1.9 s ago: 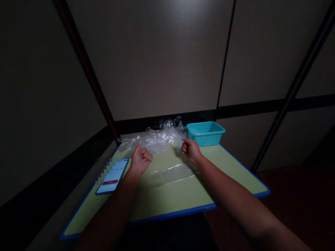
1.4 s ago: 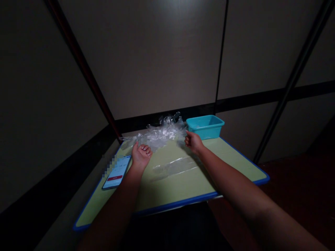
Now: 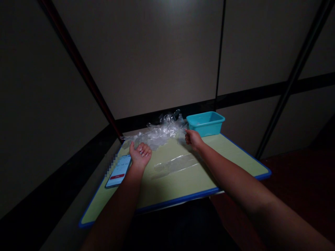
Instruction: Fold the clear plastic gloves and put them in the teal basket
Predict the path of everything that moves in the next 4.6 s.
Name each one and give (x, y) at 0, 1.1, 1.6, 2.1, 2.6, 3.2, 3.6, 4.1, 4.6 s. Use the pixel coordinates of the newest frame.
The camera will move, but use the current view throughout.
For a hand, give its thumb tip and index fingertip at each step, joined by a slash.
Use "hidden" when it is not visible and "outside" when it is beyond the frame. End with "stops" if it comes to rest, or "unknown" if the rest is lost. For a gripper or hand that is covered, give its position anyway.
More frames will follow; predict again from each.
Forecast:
left hand: (133, 140)/(139, 150) (130, 141)/(137, 153) (131, 141)/(137, 154) (135, 139)/(139, 155) (135, 139)/(140, 155) (132, 139)/(138, 154) (137, 139)/(140, 156) (118, 148)/(129, 154) (149, 143)/(141, 156)
right hand: (184, 129)/(190, 134) (183, 130)/(184, 135) (183, 130)/(183, 136) (183, 131)/(183, 136) (181, 131)/(181, 137) stops

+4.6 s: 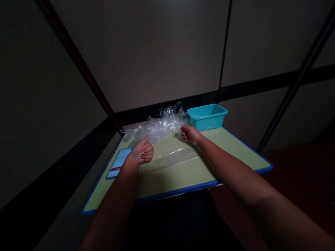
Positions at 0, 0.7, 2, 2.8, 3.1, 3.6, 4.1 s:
left hand: (148, 136)/(141, 149) (123, 136)/(131, 143) (128, 133)/(132, 144) (126, 134)/(133, 142) (126, 134)/(133, 142) (130, 131)/(139, 143) (134, 131)/(143, 142)

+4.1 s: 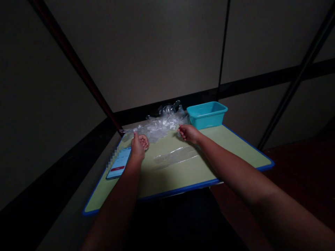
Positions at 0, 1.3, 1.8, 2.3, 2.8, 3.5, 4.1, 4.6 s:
left hand: (134, 130)/(143, 142) (161, 140)/(161, 128) (167, 147)/(165, 130) (169, 148)/(167, 133) (171, 146)/(164, 136) (171, 149)/(170, 147) (169, 147)/(164, 148) (167, 143)/(162, 146)
right hand: (179, 125)/(179, 131) (168, 133)/(167, 142) (172, 148)/(169, 152) (173, 148)/(170, 153) (177, 143)/(172, 149) (179, 145)/(175, 150) (176, 142)/(173, 147) (170, 139)/(175, 148)

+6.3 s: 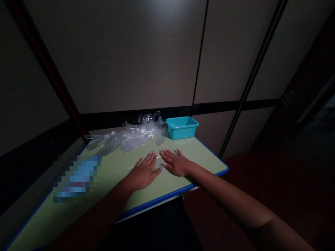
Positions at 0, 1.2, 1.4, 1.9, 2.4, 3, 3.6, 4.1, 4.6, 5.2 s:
folded clear plastic glove: (159, 161) (154, 167) (154, 166) (152, 168) stops
left hand: (161, 170)/(157, 156) (177, 168)/(168, 157) (180, 162)/(170, 155) (138, 169)/(127, 162) (170, 165)/(163, 155) (175, 157)/(165, 152) unknown
right hand: (163, 164)/(159, 153) (173, 160)/(171, 150) stops

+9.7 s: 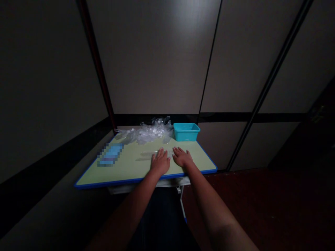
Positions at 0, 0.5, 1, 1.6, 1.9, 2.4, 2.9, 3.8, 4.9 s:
left hand: (169, 158)/(167, 151) (169, 155)/(165, 150) (154, 156)/(146, 150) (155, 155)/(150, 149) (154, 155)/(148, 151) (152, 155)/(140, 152) (158, 157)/(158, 149) (154, 155)/(146, 151) (152, 155)/(141, 149)

